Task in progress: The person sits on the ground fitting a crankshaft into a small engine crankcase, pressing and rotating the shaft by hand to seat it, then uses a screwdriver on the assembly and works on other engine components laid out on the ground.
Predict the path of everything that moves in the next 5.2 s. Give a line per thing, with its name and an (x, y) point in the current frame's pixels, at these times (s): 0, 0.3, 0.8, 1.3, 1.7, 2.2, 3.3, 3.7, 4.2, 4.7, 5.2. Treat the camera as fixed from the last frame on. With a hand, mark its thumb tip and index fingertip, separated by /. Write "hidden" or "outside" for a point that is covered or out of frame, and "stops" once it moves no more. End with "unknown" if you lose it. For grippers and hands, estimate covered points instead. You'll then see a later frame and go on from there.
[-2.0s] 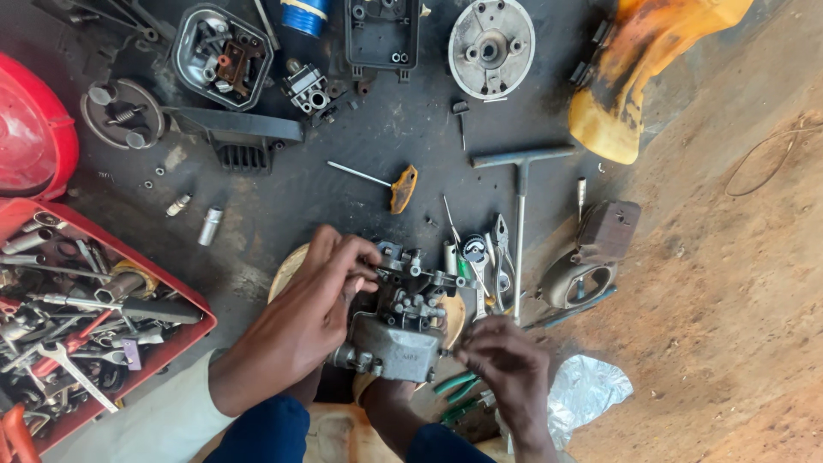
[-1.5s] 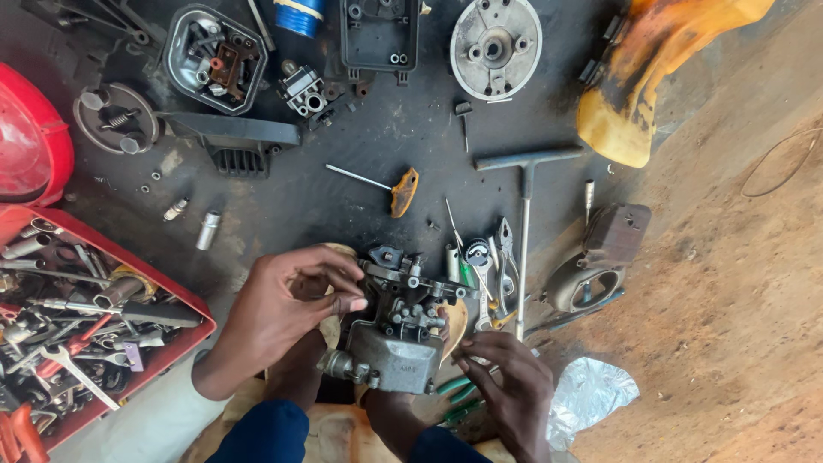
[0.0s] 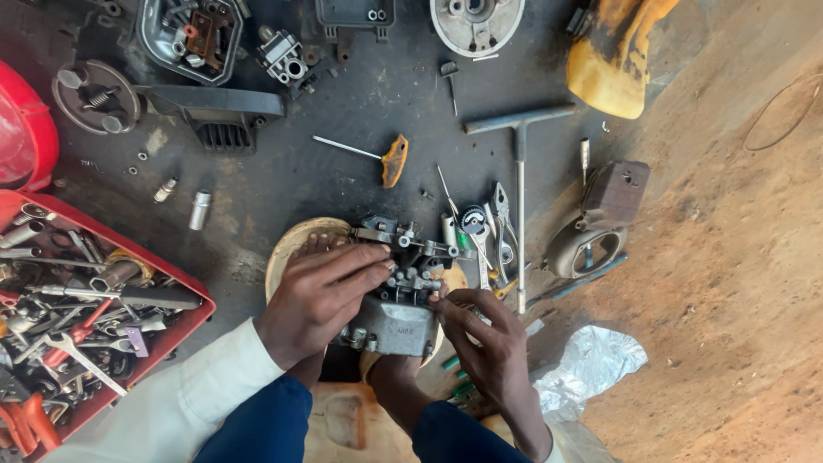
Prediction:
orange T-handle screwdriver: (381, 158) (381, 158) (381, 158) (381, 158) (381, 157) (380, 163) (495, 307) (489, 296) (461, 330) (463, 280) (441, 270)
small grey engine crankcase: (399, 296) (398, 292) (401, 295) (401, 299) (400, 297) (399, 295) (408, 285) (408, 281) (407, 275) (410, 264) (404, 246)
left hand: (361, 290)/(387, 265) (363, 286)/(387, 261) (363, 293)/(386, 269) (367, 301)/(381, 282) (350, 295)/(377, 273) (355, 290)/(384, 265) (403, 302)/(409, 238) (415, 326)/(424, 228) (435, 300)/(440, 256) (451, 256)/(449, 239) (431, 246)/(439, 230)
right hand: (444, 319)/(436, 298) (445, 318)/(437, 294) (505, 243)/(500, 238) (412, 188)/(402, 157) (401, 188)/(381, 152) (401, 181)/(381, 158) (523, 314)/(530, 285) (502, 287)/(509, 267) (446, 302)/(432, 250) (503, 252)/(486, 227) (456, 265)/(472, 250)

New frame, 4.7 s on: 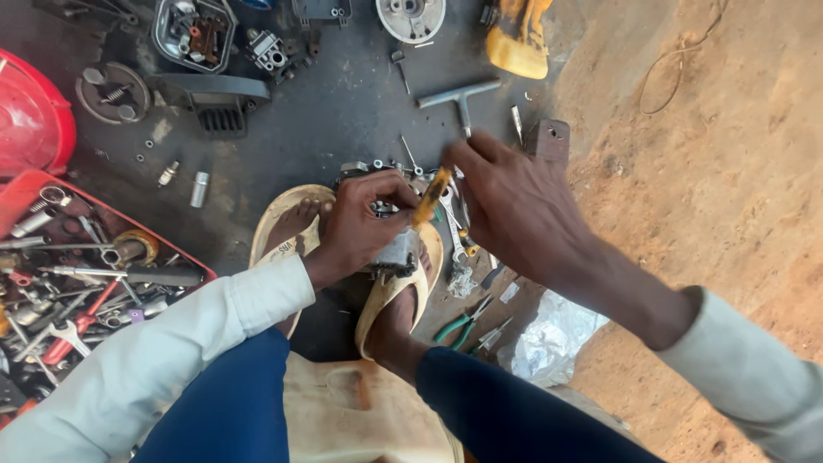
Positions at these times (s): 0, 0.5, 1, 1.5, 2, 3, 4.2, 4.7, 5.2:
orange T-handle screwdriver: (430, 199) (410, 197) (383, 178) (388, 204) (378, 174) (398, 209) (385, 178) hidden hidden
small grey engine crankcase: (388, 229) (382, 223) (355, 233) (360, 221) (354, 220) (357, 222) hidden hidden hidden
left hand: (422, 216)/(419, 202) (405, 220)/(411, 205) (362, 215)/(367, 195) (363, 200)/(363, 181) (360, 208)/(361, 188) (362, 209)/(364, 192) (366, 157)/(348, 159) (347, 170)/(332, 151) (325, 144)/(314, 134)
right hand: (463, 195)/(447, 177) (426, 214)/(438, 202) (397, 211)/(391, 195) (391, 196)/(373, 175) (389, 205)/(392, 192) (396, 205)/(403, 188) (387, 215)/(370, 185) unknown

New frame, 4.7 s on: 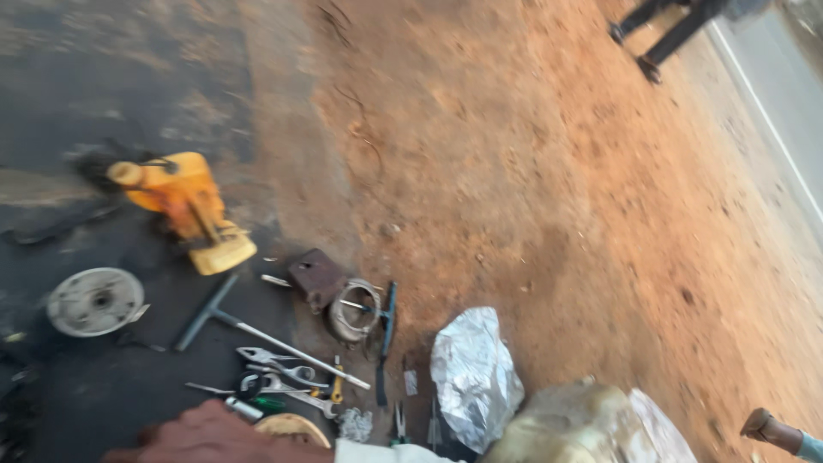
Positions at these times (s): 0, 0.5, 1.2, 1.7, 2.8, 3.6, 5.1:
orange T-handle screwdriver: hidden hidden (211, 412) (230, 397) (292, 455) (297, 433) outside
small grey engine crankcase: hidden hidden (220, 459) (231, 433) (244, 451) (257, 442) outside
left hand: (196, 431)/(172, 427) (170, 422)/(154, 423) outside/(177, 460) (245, 400)/(240, 389) (298, 436)/(281, 425) (300, 432)/(222, 420) outside

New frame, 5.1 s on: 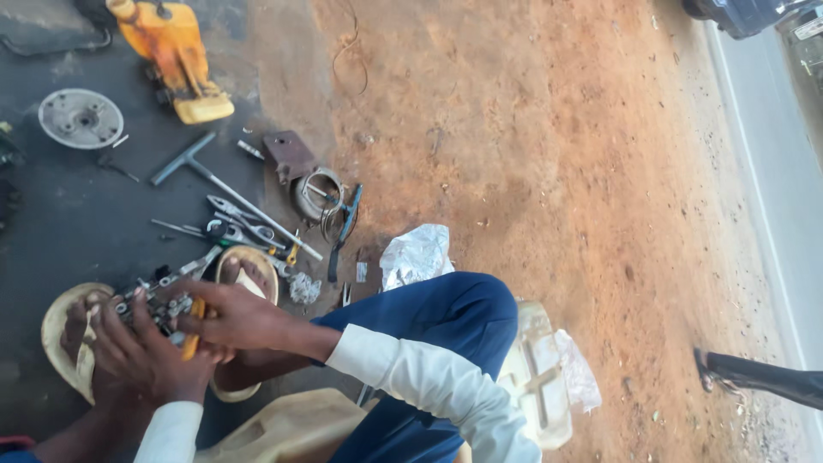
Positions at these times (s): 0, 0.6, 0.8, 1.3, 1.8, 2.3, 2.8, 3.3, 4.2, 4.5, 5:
small grey engine crankcase: (167, 313) (161, 302) (159, 305) (169, 302) (171, 303) (171, 301) (177, 297) (169, 286) (170, 284) (170, 288) (167, 303)
left hand: (210, 322)/(140, 296) (202, 317)/(136, 291) (204, 324)/(140, 288) (209, 319)/(149, 283) (217, 320)/(151, 283) (214, 319)/(153, 282) (213, 325)/(145, 278) (193, 314)/(139, 274) (186, 309)/(142, 279) (204, 315)/(149, 279) (198, 334)/(145, 292)
right hand: (178, 329)/(168, 307) (175, 337)/(177, 310) (174, 326)/(168, 300) (185, 328)/(179, 302) (180, 325)/(171, 286) (187, 301)/(180, 268) (204, 344)/(193, 306) (180, 325)/(153, 295) (144, 317)/(133, 308) (202, 332)/(188, 329) (209, 343)/(206, 335)

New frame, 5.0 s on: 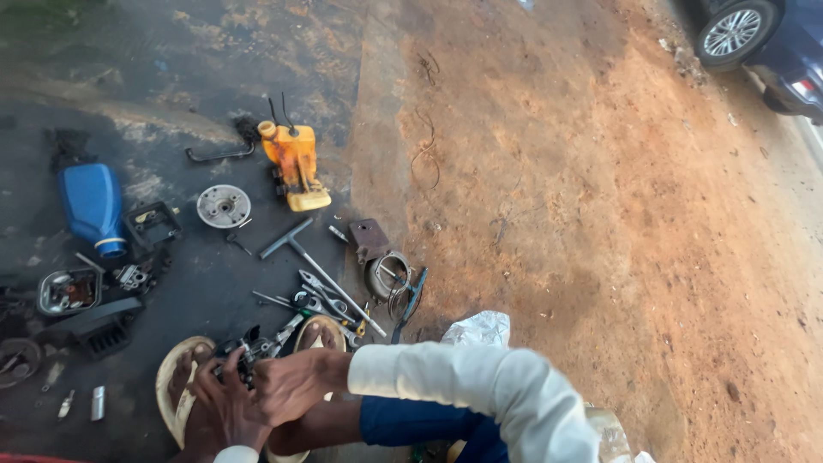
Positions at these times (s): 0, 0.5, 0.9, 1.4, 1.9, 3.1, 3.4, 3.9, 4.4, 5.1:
orange T-handle screwdriver: hidden hidden hidden hidden hidden (268, 367) (268, 353) (271, 355) (267, 368) (298, 338)
small grey engine crankcase: (251, 360) (255, 359) (258, 361) (263, 356) (266, 349) (249, 341) (250, 342) (251, 343) (252, 349) (278, 350)
left hand: (269, 394)/(237, 348) (251, 384)/(241, 353) (254, 389)/(241, 353) (264, 383)/(250, 347) (271, 374)/(254, 333) (264, 354)/(227, 324) (273, 365)/(231, 326) (267, 356)/(234, 327) (271, 361)/(240, 326) (304, 355)/(231, 323)
right hand: (279, 404)/(278, 396) (267, 426)/(264, 411) (259, 423)/(252, 408) (263, 412)/(256, 395) (281, 414)/(262, 395) (261, 381)/(249, 355) (263, 365)/(262, 332) (260, 358)/(257, 350) (256, 366)/(249, 349) (302, 354)/(289, 326)

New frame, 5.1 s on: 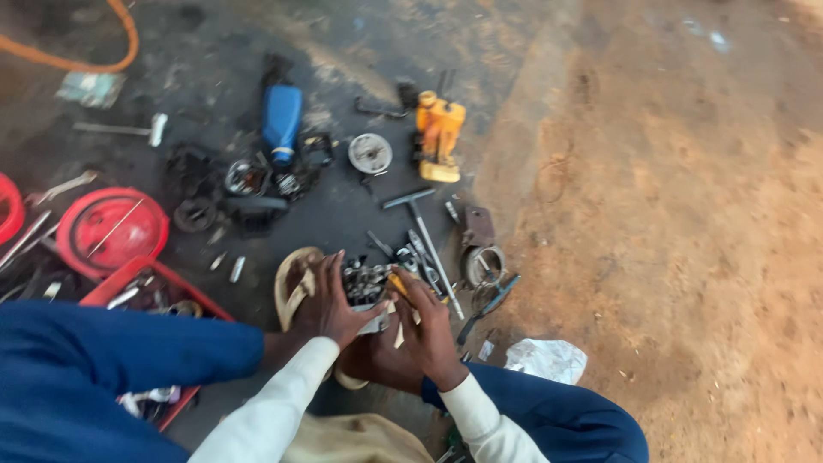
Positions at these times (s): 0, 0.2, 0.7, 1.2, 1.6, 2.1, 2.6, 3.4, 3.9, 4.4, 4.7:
orange T-handle screwdriver: (397, 284) (387, 290) (396, 287) (380, 279) (394, 278) (388, 279) (367, 294) (350, 286) (343, 286) (341, 266) (333, 274)
small grey engine crankcase: (368, 291) (367, 292) (378, 296) (377, 297) (381, 296) (383, 296) (375, 305) (347, 281) (348, 283) (347, 276) (343, 273)
left hand: (386, 304)/(341, 253) (390, 305)/(346, 255) (396, 311)/(359, 260) (397, 311)/(360, 261) (403, 310)/(362, 262) (403, 309)/(364, 263) (387, 310)/(359, 267) (364, 308)/(340, 264) (357, 305)/(333, 267) (349, 292)/(332, 262) (350, 296)/(326, 263)
right hand: (395, 299)/(394, 271) (384, 302)/(383, 273) (394, 296)/(394, 270) (390, 294)/(376, 266) (397, 287)/(388, 264) (398, 292)/(382, 266) (360, 295)/(353, 269) (340, 295)/(344, 263) (336, 293)/(341, 268) (341, 286)/(350, 261) (333, 286)/(340, 268)

